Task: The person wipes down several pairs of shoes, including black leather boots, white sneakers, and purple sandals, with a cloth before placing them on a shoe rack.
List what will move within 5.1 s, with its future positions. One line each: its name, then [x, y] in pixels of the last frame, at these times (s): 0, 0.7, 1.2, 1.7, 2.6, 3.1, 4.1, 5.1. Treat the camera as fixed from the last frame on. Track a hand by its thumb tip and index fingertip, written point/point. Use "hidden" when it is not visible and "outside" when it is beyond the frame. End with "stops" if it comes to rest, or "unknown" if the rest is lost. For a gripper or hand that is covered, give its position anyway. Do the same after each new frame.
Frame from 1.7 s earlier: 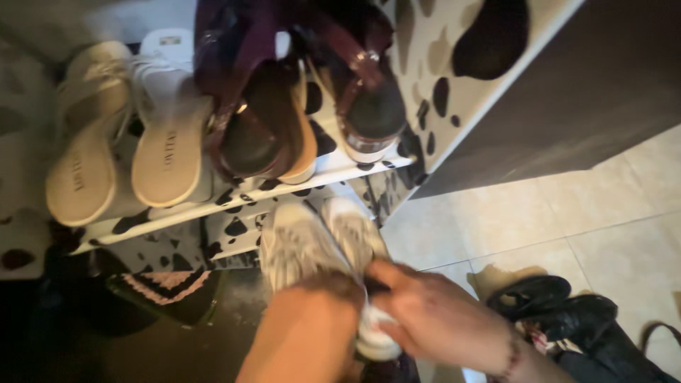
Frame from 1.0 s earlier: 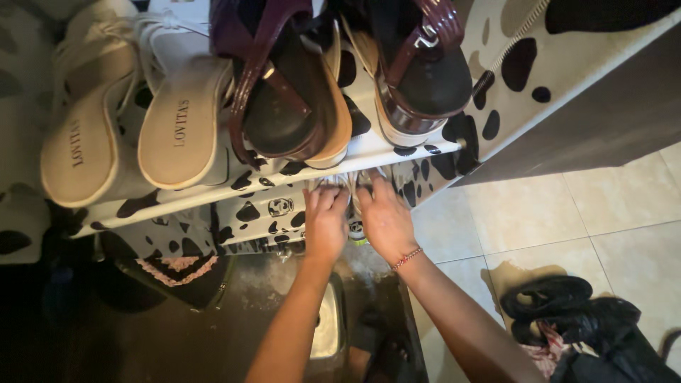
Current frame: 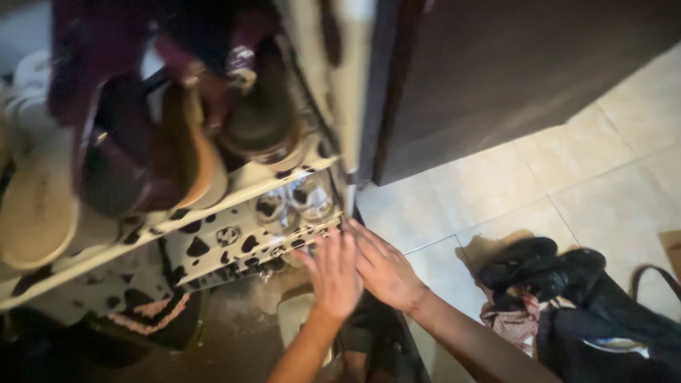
black leather shoe: [518, 262] [518, 262] [538, 270] [535, 261] [488, 218] [447, 209] stops
black leather shoe: [564, 273] [564, 273] [564, 273] [564, 273] [527, 257] [479, 233] stops
red checkered cloth: [515, 322] [504, 341] [517, 350] [545, 359] [506, 334] stops
beige buckled slide sandal: hidden hidden [572, 323] [572, 323] [543, 299] [603, 261] [448, 265] [149, 365]
beige buckled slide sandal: hidden hidden hidden hidden [583, 324] [647, 277] [533, 253] [212, 356]
left hand: [348, 258]/[345, 234] [511, 285]/[550, 264] [520, 313]/[519, 309] [531, 293]/[527, 293] [502, 263]/[507, 256] [539, 296]/[534, 261] [438, 297]/[459, 279] outside/[192, 338]
right hand: [359, 263]/[346, 237] [515, 313]/[524, 308] [536, 336]/[532, 332] [585, 365]/[593, 376] [553, 309]/[556, 305] [594, 288]/[608, 278] [493, 292]/[500, 265] outside/[202, 342]

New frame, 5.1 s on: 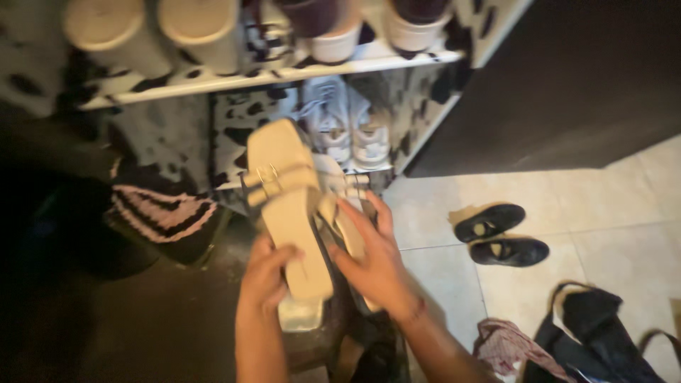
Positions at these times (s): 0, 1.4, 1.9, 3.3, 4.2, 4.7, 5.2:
black leather shoe: [490, 222] [490, 222] [490, 222] [490, 222] [449, 248] [399, 250] [276, 192]
black leather shoe: [509, 252] [509, 252] [509, 252] [509, 252] [471, 273] [429, 285] [318, 193]
beige buckled slide sandal: [289, 207] [227, 147] [228, 138] hidden hidden [188, 135] [188, 135]
beige buckled slide sandal: [346, 218] [280, 136] [280, 124] hidden hidden [236, 130] [236, 130]
left hand: [298, 252]/[301, 215] [260, 182]/[243, 153] [270, 169]/[248, 144] [465, 254]/[478, 233] [477, 263]/[479, 254] [407, 278]/[403, 257] [284, 225]/[293, 210]
right hand: [336, 250]/[344, 202] [268, 190]/[266, 149] [270, 179]/[267, 143] [482, 272]/[499, 261] [485, 279]/[494, 282] [435, 275]/[443, 266] [313, 212]/[323, 207]

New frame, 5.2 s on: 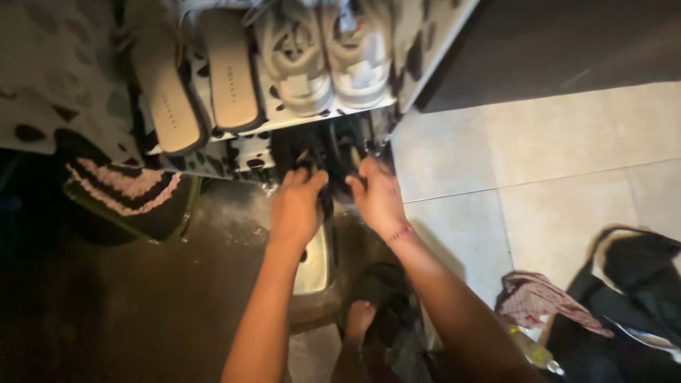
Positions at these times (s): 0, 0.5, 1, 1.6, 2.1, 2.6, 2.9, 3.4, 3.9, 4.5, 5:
black leather shoe: [299, 154] [312, 144] [315, 146] [289, 134] stops
black leather shoe: [351, 151] [350, 138] [348, 138] [321, 128] stops
left hand: [316, 199]/[326, 179] [326, 167]/[328, 154] [321, 172]/[317, 148] [334, 160]/[316, 134] [296, 84]/[271, 27] unknown
right hand: [351, 178]/[365, 171] [346, 163]/[352, 157] [343, 157]/[349, 149] [357, 148]/[372, 123] [348, 65]/outside unknown

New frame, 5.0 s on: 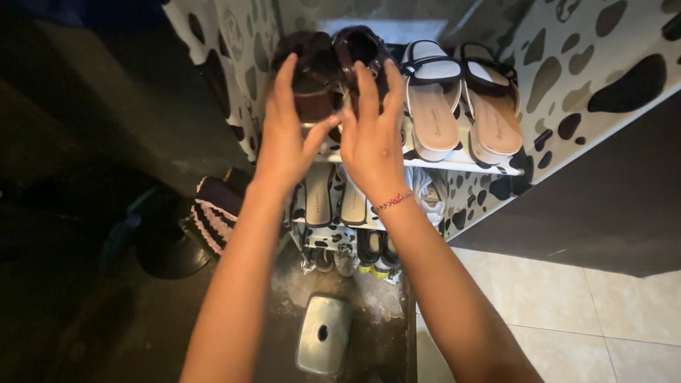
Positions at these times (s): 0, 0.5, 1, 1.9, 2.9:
purple heeled sandal: [309, 77] [295, 76] [315, 59] stops
purple heeled sandal: [360, 64] [358, 67] [378, 59] stops
left hand: [337, 120]/[284, 57] [309, 127]/[272, 65] [378, 171]/[364, 134] [392, 151]/[374, 91] [428, 204]/[392, 86]
right hand: [348, 116]/[364, 64] [329, 134]/[351, 73] [432, 131]/[453, 90] [437, 149]/[450, 113] [556, 181]/[655, 90]

